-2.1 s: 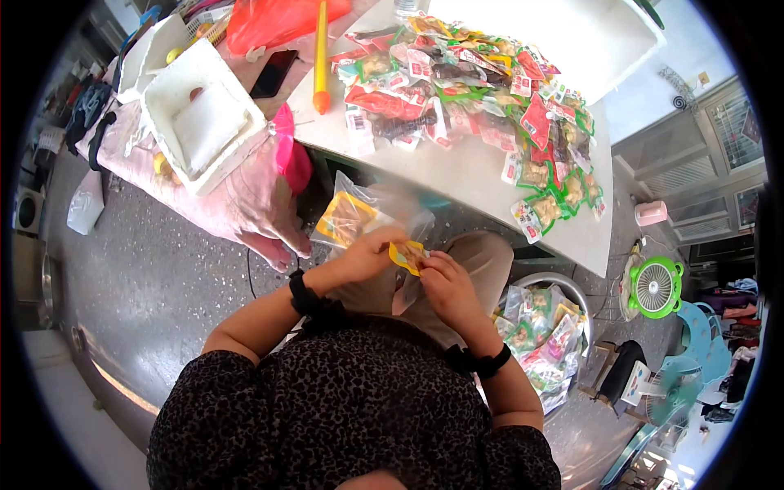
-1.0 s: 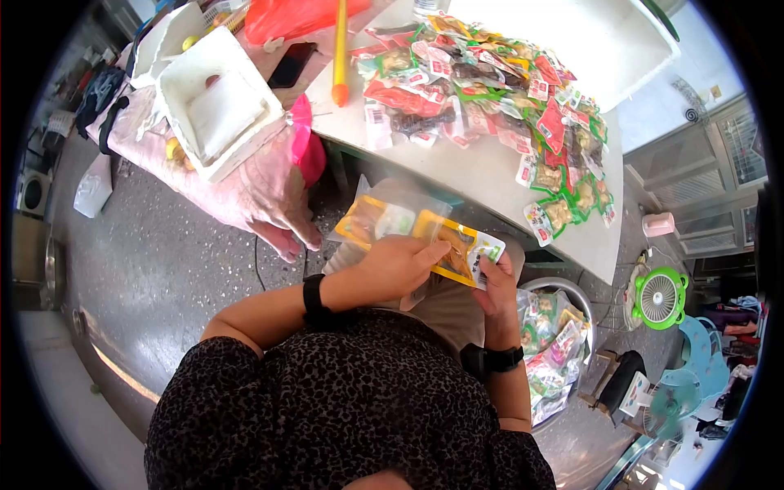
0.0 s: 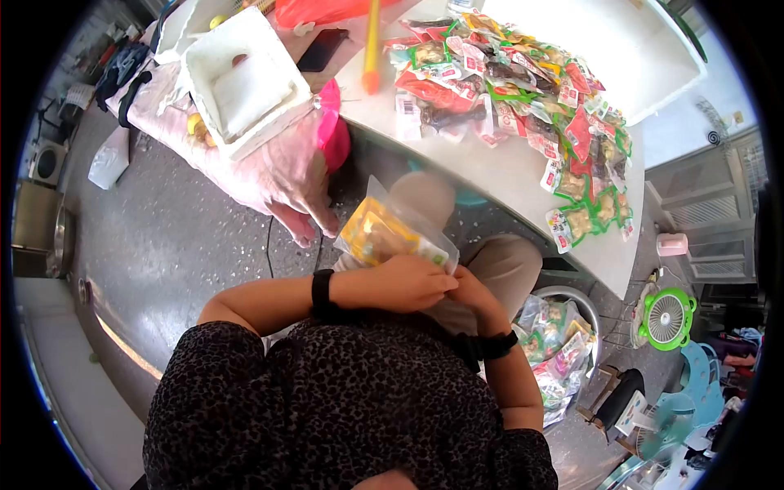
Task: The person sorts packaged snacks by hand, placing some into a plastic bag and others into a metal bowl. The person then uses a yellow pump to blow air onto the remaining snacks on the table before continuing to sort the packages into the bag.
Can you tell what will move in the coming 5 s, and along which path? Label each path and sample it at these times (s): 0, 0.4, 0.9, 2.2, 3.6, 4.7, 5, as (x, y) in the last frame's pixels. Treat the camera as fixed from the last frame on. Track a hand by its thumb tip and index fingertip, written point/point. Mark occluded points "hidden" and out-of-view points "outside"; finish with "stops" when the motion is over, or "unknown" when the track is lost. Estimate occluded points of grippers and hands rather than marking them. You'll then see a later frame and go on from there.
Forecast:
yellow snack packet: (410, 246) (404, 252) (451, 209) (457, 218) (429, 200) (427, 196) (423, 194)
clear plastic bag with yellow snack packets: (397, 238) (400, 243) (438, 200) (447, 213) (415, 214) (424, 217) (423, 215)
left hand: (439, 295)/(448, 287) (338, 233)/(334, 212) (384, 177)/(390, 159) (387, 198)/(393, 184) (470, 262)/(482, 250) (460, 250)/(472, 231) (458, 250)/(470, 226)
right hand: (433, 280)/(424, 266) (436, 267)/(427, 258) (490, 221)/(476, 223) (495, 234)/(481, 231) (441, 264)/(436, 252) (553, 157)/(563, 146) (568, 152)/(570, 149)

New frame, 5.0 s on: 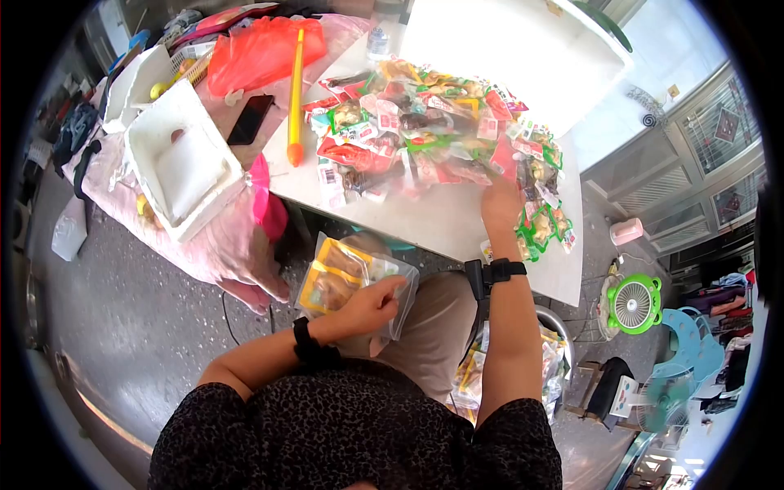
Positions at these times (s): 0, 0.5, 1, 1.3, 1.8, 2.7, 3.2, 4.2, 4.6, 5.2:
clear plastic bag with yellow snack packets: (356, 279) (359, 283) (354, 285) (353, 285) (352, 284) (356, 290) (356, 291) (472, 346) (505, 363) (514, 426)
yellow snack packet: (480, 173) (502, 184) (476, 232) (443, 301) (437, 314) (388, 297) (361, 281) (463, 341) (498, 359) (511, 426)
left hand: (394, 305)/(402, 281) (396, 307)/(403, 278) (393, 305)/(397, 276) (392, 306)/(395, 275) (383, 297)/(388, 271) (401, 319)/(413, 304) (401, 316)/(413, 302) (460, 370)/(481, 346) (429, 330)/(446, 311) (360, 292)/(367, 280)
right hand: (492, 186)/(493, 183) (524, 187)/(522, 187) (501, 243)/(500, 230) (474, 308)/(480, 306) (466, 331)/(465, 333) (417, 323)/(426, 302) (407, 304)/(406, 289) (469, 353)/(466, 342) (535, 371)/(536, 363) (533, 433)/(532, 432)

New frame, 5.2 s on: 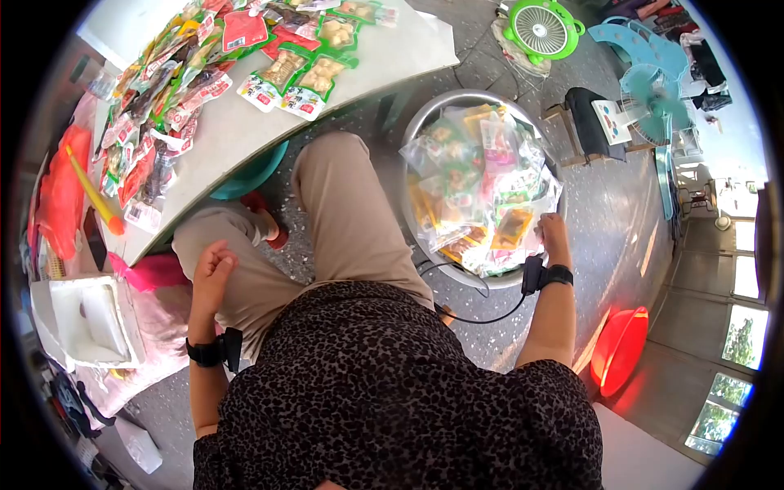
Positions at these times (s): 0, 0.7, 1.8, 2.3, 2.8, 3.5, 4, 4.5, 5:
clear plastic bag with yellow snack packets: (514, 224) (479, 221) hidden hidden hidden hidden hidden hidden hidden
clear zip bag: hidden hidden hidden (97, 337) (172, 265) (177, 263) (142, 288) (82, 299) (147, 227)
dark meat snack packet with white label: (146, 191) (146, 191) (146, 191) (146, 191) (146, 191) (146, 191) (146, 191) (146, 193) (187, 156)
left hand: (227, 259)/(225, 242) (223, 258)/(222, 243) (116, 333)/(113, 330) (99, 336)/(103, 335) (196, 287)/(198, 282) (207, 280)/(205, 279) (149, 305)/(146, 301) (103, 298)/(96, 294) (176, 193)/(175, 192)
right hand: (541, 218)/(538, 218) (504, 222)/(503, 218) (342, 156)/(334, 151) (331, 159)/(323, 152) (204, 262)/(204, 259) (194, 271)/(202, 276) (158, 172)/(153, 154) (155, 166)/(159, 157) (236, 133)/(231, 126)

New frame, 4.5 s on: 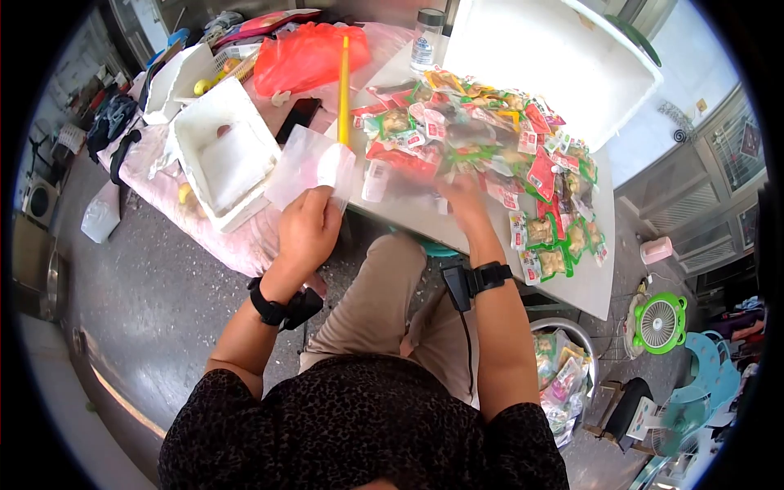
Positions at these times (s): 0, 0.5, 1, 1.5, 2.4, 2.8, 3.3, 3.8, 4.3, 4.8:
clear zip bag: (311, 170) (380, 201) (404, 203) (418, 198) (413, 185) (417, 190) (418, 194) (417, 192) (419, 202) (413, 184)
dark meat snack packet with white label: (409, 187) (489, 235) (468, 252) (420, 199) (414, 185) (415, 189) (415, 191) (413, 188) (411, 199) (407, 183)
dark meat snack packet with white label: hidden hidden hidden hidden (508, 173) (530, 214) (495, 253) (480, 252) (430, 211) (421, 188)
left hand: (330, 201)/(330, 191) (426, 218)/(424, 215) (435, 226)/(434, 221) (453, 237)/(457, 232) (436, 232)/(440, 222) (438, 231)/(439, 226) (443, 227)/(443, 226) (442, 224)/(442, 221) (448, 237)/(448, 233) (442, 217)/(442, 215)
right hand: (437, 187)/(441, 183) (520, 263)/(522, 256) (500, 259)/(500, 251) (458, 230)/(455, 227) (507, 196)/(509, 190) (552, 235)/(550, 226) (523, 276)/(519, 257) (509, 271)/(503, 255) (453, 239)/(444, 235) (448, 220)/(441, 228)

